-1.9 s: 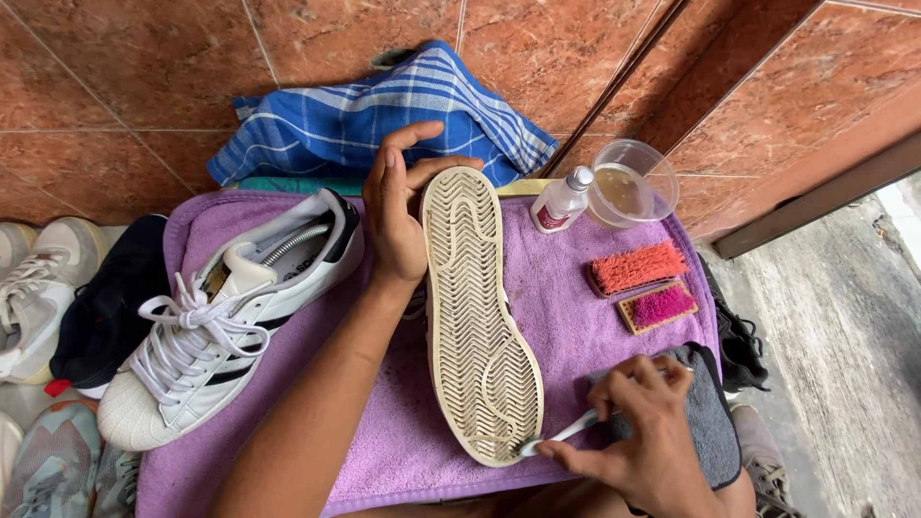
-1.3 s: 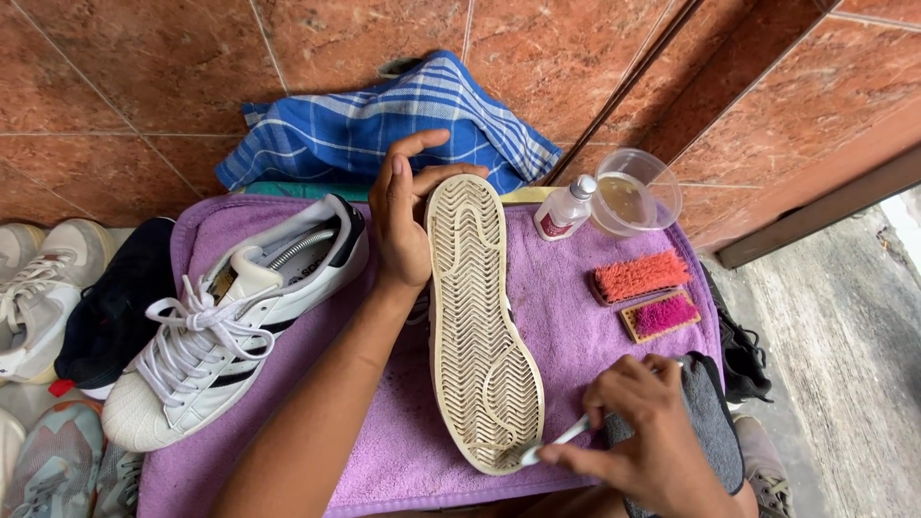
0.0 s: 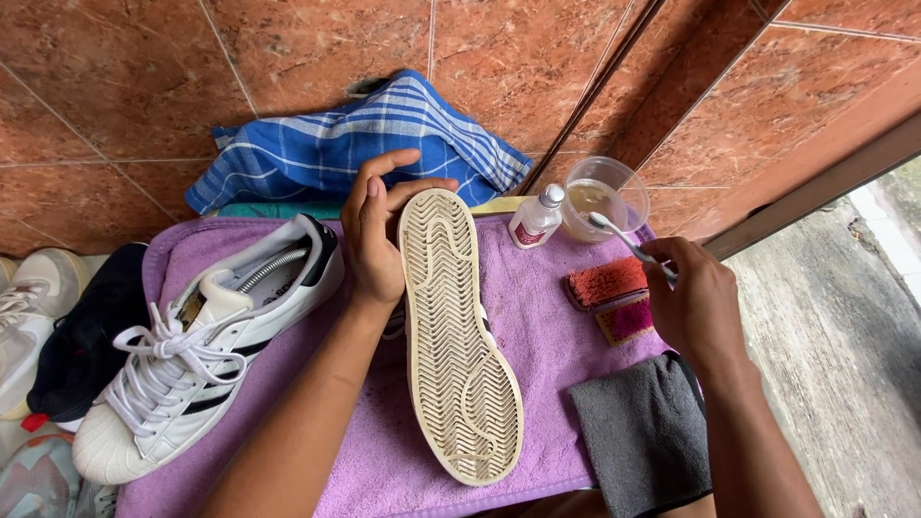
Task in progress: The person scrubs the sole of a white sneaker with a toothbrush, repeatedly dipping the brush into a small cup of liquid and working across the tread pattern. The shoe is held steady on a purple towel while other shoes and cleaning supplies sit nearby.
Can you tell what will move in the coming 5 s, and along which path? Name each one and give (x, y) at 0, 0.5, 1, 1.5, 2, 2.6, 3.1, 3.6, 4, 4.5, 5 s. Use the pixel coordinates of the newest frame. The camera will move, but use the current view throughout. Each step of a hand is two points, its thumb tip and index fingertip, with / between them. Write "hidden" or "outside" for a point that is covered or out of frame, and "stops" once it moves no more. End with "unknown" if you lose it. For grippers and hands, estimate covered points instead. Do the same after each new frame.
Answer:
white and teal toothbrush: (640, 253) (559, 423) (574, 419) (576, 422) (559, 442) (554, 440) (553, 417) (548, 413) (532, 419) (541, 399) (530, 404)
right hand: (649, 267)/(645, 251) (557, 430)/(547, 432) (533, 441)/(569, 426) (536, 456)/(563, 431) (519, 481)/(550, 452) (511, 475)/(544, 446) (512, 447)/(566, 420) (505, 451)/(557, 421) (491, 457)/(539, 426) (496, 436)/(550, 410) (483, 438)/(544, 415)

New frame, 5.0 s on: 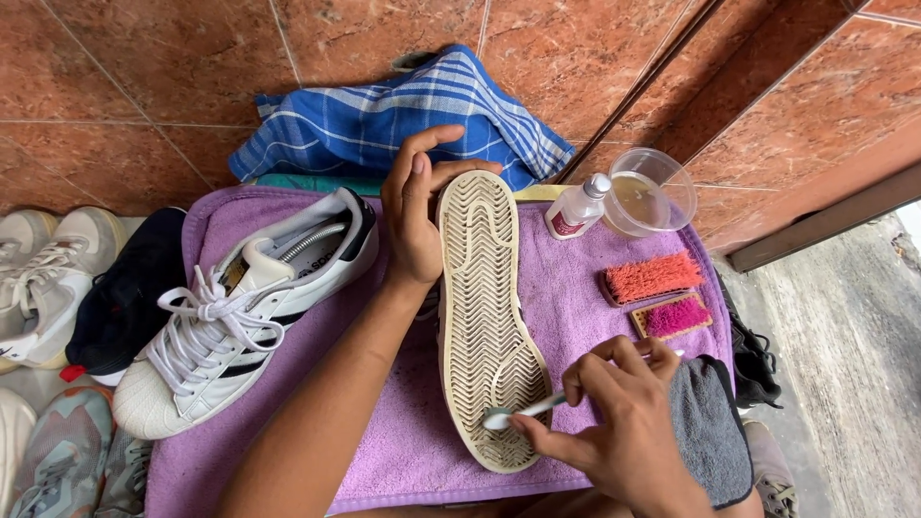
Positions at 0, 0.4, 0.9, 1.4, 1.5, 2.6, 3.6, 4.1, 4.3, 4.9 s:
white and teal toothbrush: (563, 396) (554, 391) (569, 364) (564, 361) (561, 364) (541, 386) (567, 418) (588, 416) (591, 421) (602, 416)
right hand: (512, 425)/(577, 408) (508, 421)/(567, 399) (520, 388)/(583, 372) (516, 392)/(573, 366) (512, 393)/(553, 366) (472, 434)/(540, 389) (502, 455)/(571, 423) (529, 456)/(598, 424) (532, 461)/(604, 433) (542, 453)/(614, 428)

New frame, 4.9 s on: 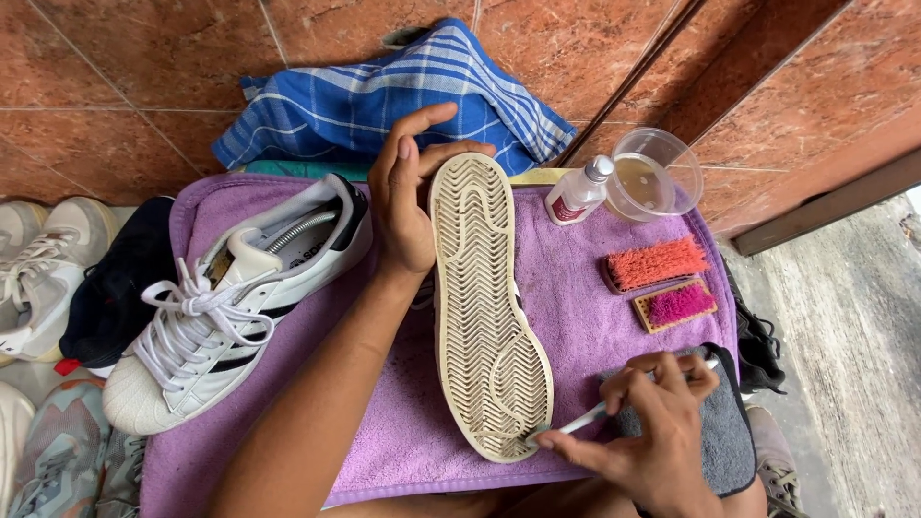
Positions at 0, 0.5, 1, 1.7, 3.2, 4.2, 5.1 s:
white and teal toothbrush: (603, 407) (574, 407) (538, 415) (538, 402) (526, 363) (584, 337) (572, 353)
right hand: (541, 445)/(615, 419) (510, 441)/(581, 417) (475, 450)/(542, 417) (481, 438)/(542, 408) (469, 403)/(539, 367) (520, 364)/(595, 344) (507, 389)/(582, 363)

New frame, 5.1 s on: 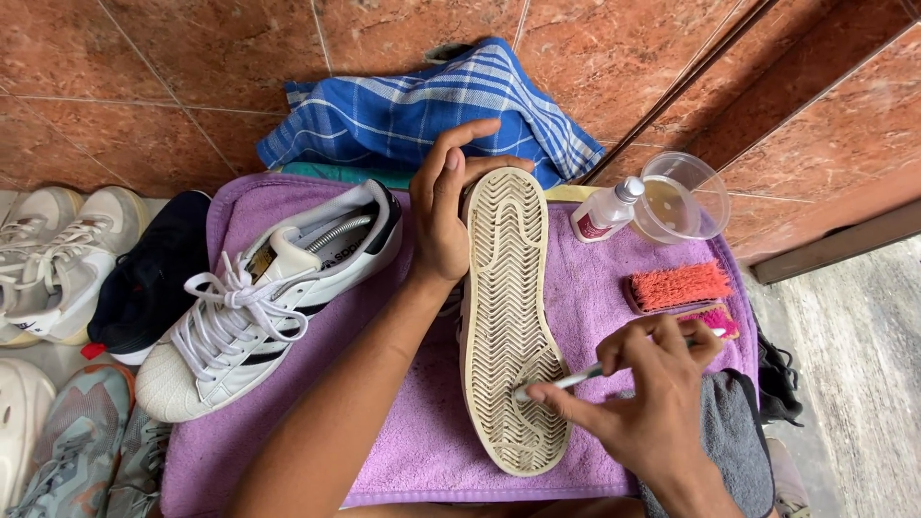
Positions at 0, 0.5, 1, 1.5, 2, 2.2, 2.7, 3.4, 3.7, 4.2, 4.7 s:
white and teal toothbrush: (597, 370) (574, 388) (573, 375) (564, 412) (568, 411) (572, 407) (547, 412) (563, 405) (579, 399) (579, 419) (558, 422)
right hand: (530, 402)/(607, 381) (516, 426)/(586, 389) (513, 388)/(586, 388) (505, 443)/(575, 429) (511, 440)/(581, 425) (512, 439)/(589, 419) (487, 443)/(558, 421) (502, 436)/(574, 424) (515, 414)/(595, 409) (514, 438)/(581, 428) (493, 438)/(564, 437)

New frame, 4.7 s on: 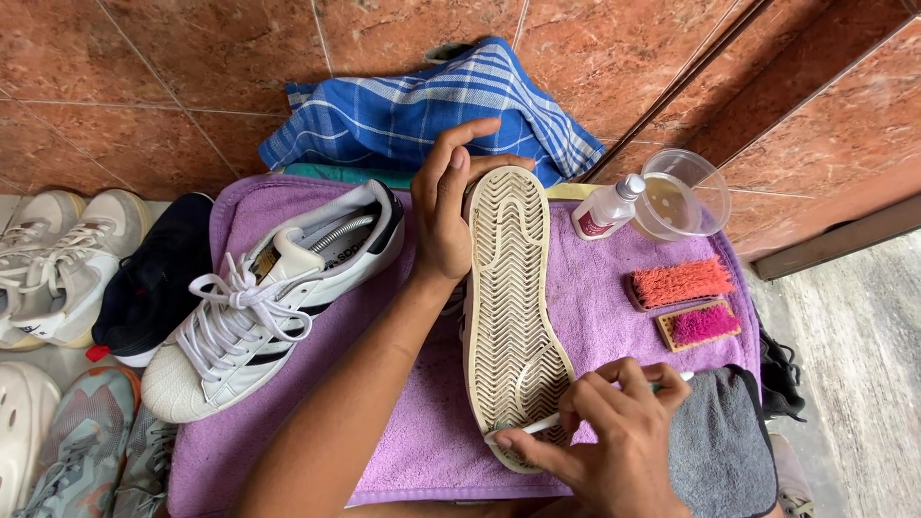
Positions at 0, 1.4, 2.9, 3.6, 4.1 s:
white and teal toothbrush: (561, 417) (547, 325) (551, 311) (567, 282) (558, 289)
right hand: (497, 434)/(567, 433) (480, 365)/(548, 331) (494, 352)/(549, 316) (504, 308)/(563, 290) (503, 332)/(554, 297)

